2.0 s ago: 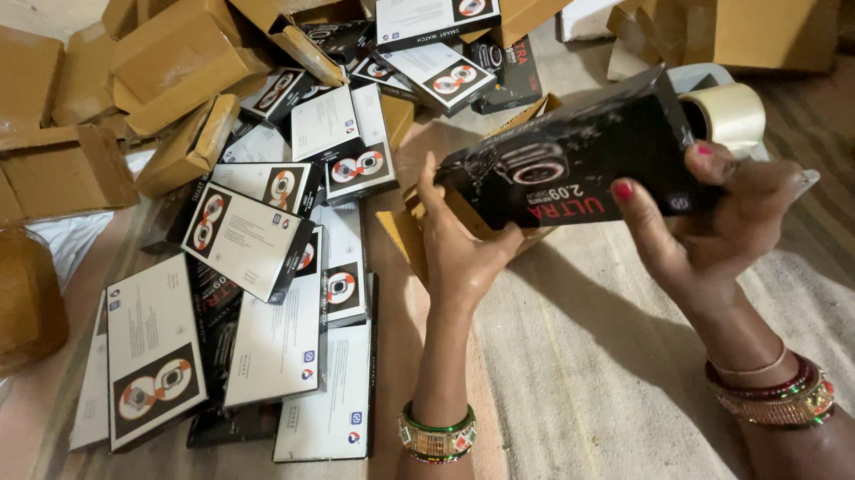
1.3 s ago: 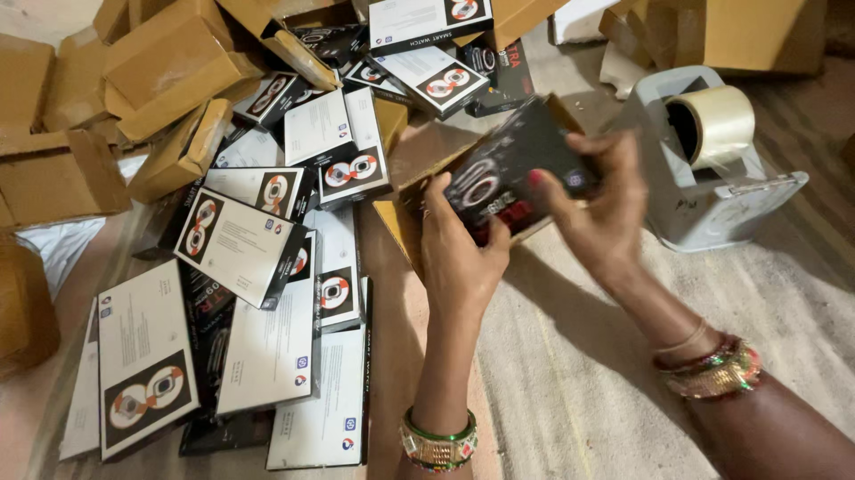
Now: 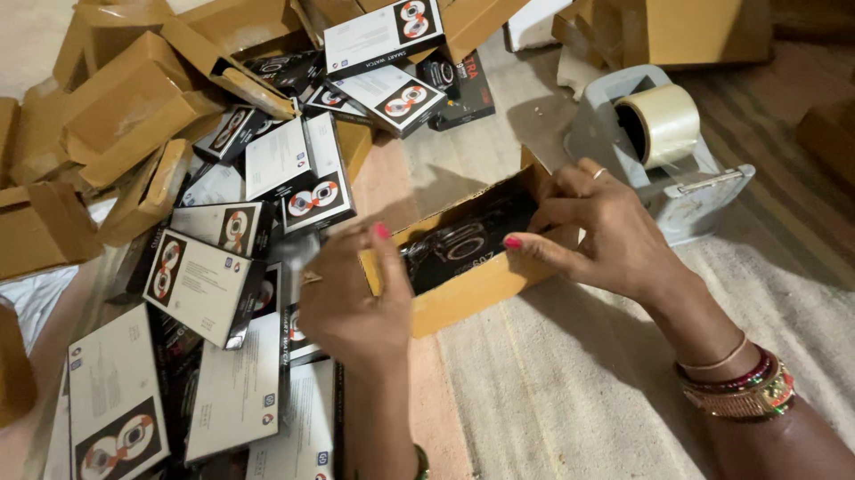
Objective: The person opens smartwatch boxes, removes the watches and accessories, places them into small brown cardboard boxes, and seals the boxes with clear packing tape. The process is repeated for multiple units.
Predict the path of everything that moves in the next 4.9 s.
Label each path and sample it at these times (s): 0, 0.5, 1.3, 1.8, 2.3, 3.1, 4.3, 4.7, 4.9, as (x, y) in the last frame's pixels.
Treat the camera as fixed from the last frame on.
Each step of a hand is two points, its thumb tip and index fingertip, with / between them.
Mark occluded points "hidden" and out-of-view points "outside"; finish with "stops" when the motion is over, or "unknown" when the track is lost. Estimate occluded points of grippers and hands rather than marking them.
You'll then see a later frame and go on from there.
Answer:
left hand: (377, 226)/(372, 234) (433, 252)/(418, 249) (387, 242)/(368, 220) (372, 261)/(379, 227) (402, 246)/(389, 216) (415, 246)/(385, 200) (386, 224)/(358, 207) (382, 212)/(380, 215) (408, 232)/(390, 217)
right hand: (520, 250)/(541, 230) (491, 282)/(502, 231) (501, 260)/(505, 202) (487, 246)/(504, 186) (518, 221)/(532, 173) (497, 226)/(507, 193) (521, 249)/(545, 117) (515, 243)/(531, 122) (517, 242)/(522, 132)

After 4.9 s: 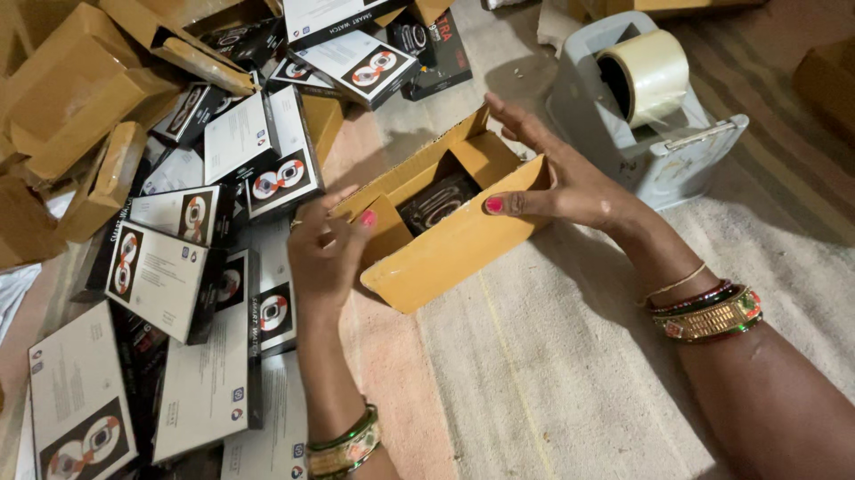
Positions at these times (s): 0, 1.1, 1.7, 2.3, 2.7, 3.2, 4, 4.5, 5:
strip of clear tape: hidden hidden hidden hidden (688, 143) (717, 154) (432, 198) (446, 199) (440, 204)
left hand: (376, 212)/(358, 196) (498, 282)/(438, 181) (477, 273)/(434, 190) (481, 269)/(432, 193) (475, 266)/(425, 190) (476, 275)/(433, 187) (458, 285)/(417, 186) (467, 283)/(390, 179) (468, 243)/(358, 183)
right hand: (492, 216)/(494, 95) (494, 207)/(488, 137) (698, 103)/(738, 84) (743, 95)/(752, 94) (695, 156)/(700, 162) (712, 169)/(726, 161) (441, 197)/(450, 184) (477, 167)/(488, 111) (459, 178)/(481, 123)

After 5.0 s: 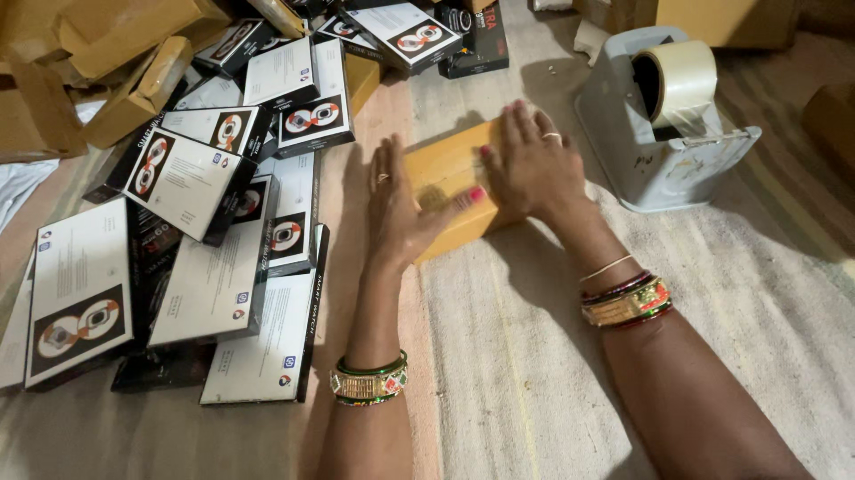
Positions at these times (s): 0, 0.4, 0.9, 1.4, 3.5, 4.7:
brown cardboard box with top flaps: (457, 187) (461, 186) (466, 175) (508, 233) hidden hidden
black Ultra smartwatch box with white back: (318, 101) (318, 101) (318, 101) (318, 101) (318, 101) (564, 117)
left hand: (481, 209)/(389, 136) (430, 179)/(364, 174) (379, 152)/(369, 141) (398, 162)/(404, 148) (382, 174)/(385, 176) (578, 188)/(609, 217)
right hand: (484, 149)/(512, 104) (517, 135)/(533, 130) (530, 128)/(558, 64) (541, 114)/(542, 107) (779, 47)/outside (616, 93)/(526, 117)

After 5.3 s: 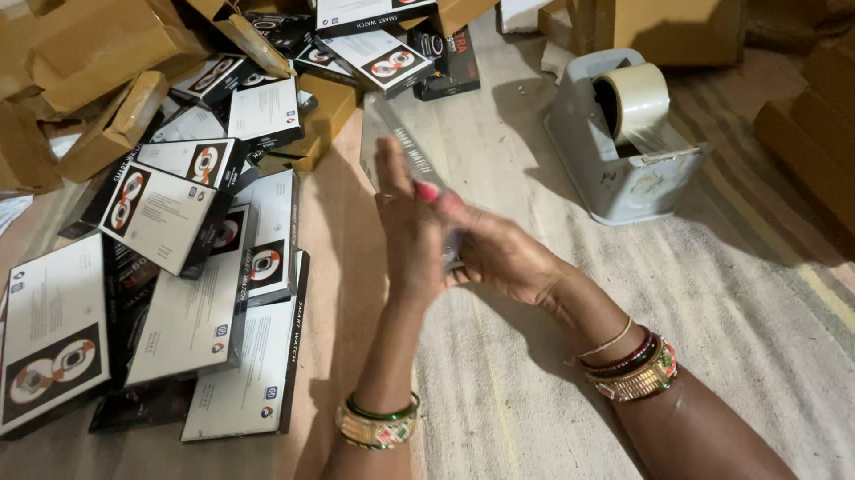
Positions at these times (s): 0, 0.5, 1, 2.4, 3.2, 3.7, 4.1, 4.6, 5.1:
black Ultra smartwatch box with white back: (412, 173) (383, 178) (446, 194) (446, 241) (658, 84) (639, 104) (642, 107) (640, 114) (631, 115)
flat brown cardboard box with end opening: hidden hidden hidden outside (427, 246) (438, 265) (405, 260) (407, 265) (403, 267)
left hand: (419, 194)/(382, 145) (313, 210)/(363, 171) (368, 197)/(438, 176) outside (351, 229)/(327, 266) (553, 281)/(525, 189) (503, 261)/(477, 192) (511, 254)/(475, 194) (516, 233)/(499, 212)
right hand: (450, 213)/(419, 197) (400, 263)/(393, 215) (533, 142)/(526, 132) (483, 183)/(485, 172) (740, 75)/(813, 43) (726, 87)/(774, 61) (722, 77)/(772, 66) (716, 70)/(764, 68) (714, 74)/(768, 61)

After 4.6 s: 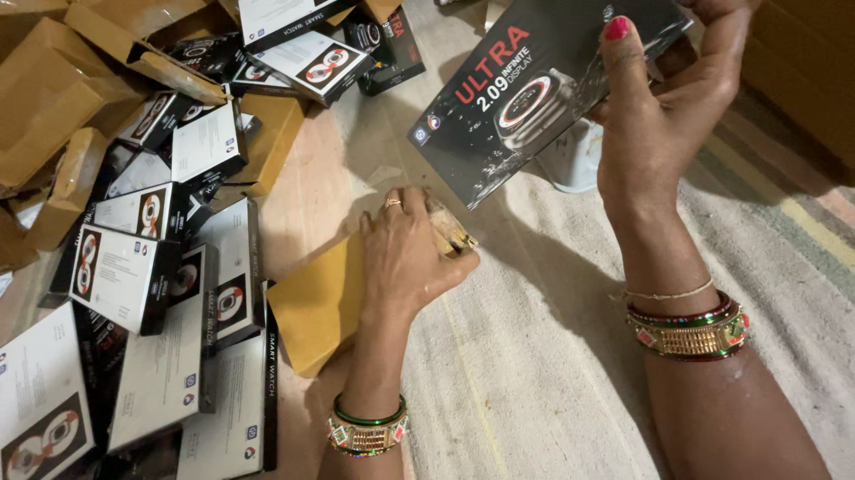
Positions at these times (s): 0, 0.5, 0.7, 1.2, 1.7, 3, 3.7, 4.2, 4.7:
black Ultra smartwatch box with white back: (545, 91) (535, 94) (528, 102) (512, 116) (513, 114) (484, 108) (483, 107) (461, 116) (459, 118)
flat brown cardboard box with end opening: (363, 287) (359, 290) (356, 290) (357, 290) (355, 290) (339, 267) (322, 267) (317, 263) (313, 267)
left hand: (467, 254)/(419, 200) (468, 231)/(447, 213) (475, 247)/(429, 215) (466, 243)/(392, 193) (467, 246)/(421, 208) (428, 234)/(344, 146) (421, 230)/(313, 144) (415, 240)/(305, 152) (414, 243)/(296, 152)
right hand: (611, 27)/(661, 13) (608, 32)/(660, 6) (585, 38)/(630, 14) (569, 55)/(613, 18) (554, 63)/(596, 30) (565, 58)/(612, 43) (578, 49)/(611, 29) (544, 56)/(586, 32) (543, 60)/(579, 38)

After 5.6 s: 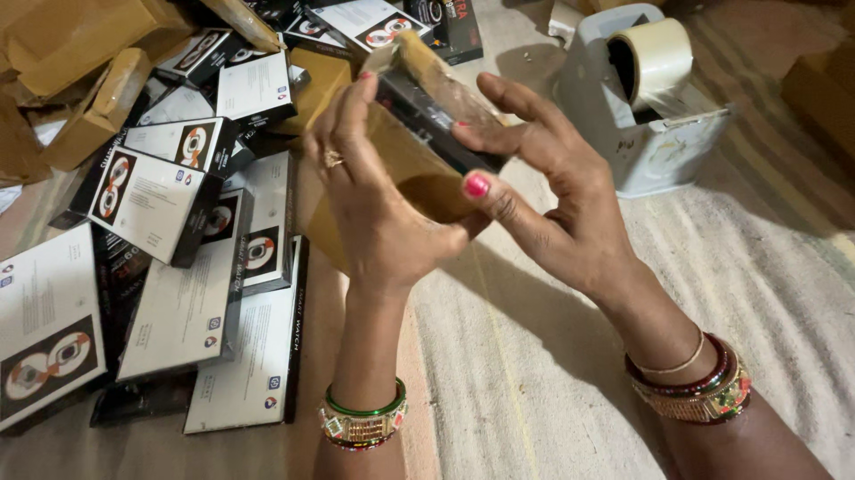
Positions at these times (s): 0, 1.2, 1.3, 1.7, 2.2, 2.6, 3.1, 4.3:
black Ultra smartwatch box with white back: (434, 120) (519, 135) (510, 136) (464, 131) (433, 133) (442, 153) (464, 159) hidden
flat brown cardboard box with end opening: (401, 180) (439, 198) (437, 200) (437, 187) (423, 173) (433, 182) (442, 182) (416, 175)
left hand: (486, 182)/(363, 88) (532, 195)/(448, 96) (537, 196)/(445, 95) (522, 180)/(425, 95) (478, 183)/(435, 125) (525, 184)/(367, 110) (503, 200)/(422, 102) (487, 178)/(416, 111)
right hand: (468, 181)/(464, 134) (540, 138)/(548, 122) (536, 141)/(543, 124) (496, 160)/(504, 144) (475, 191)/(469, 140) (469, 212)/(535, 114) (509, 163)/(532, 85) (464, 207)/(464, 158)

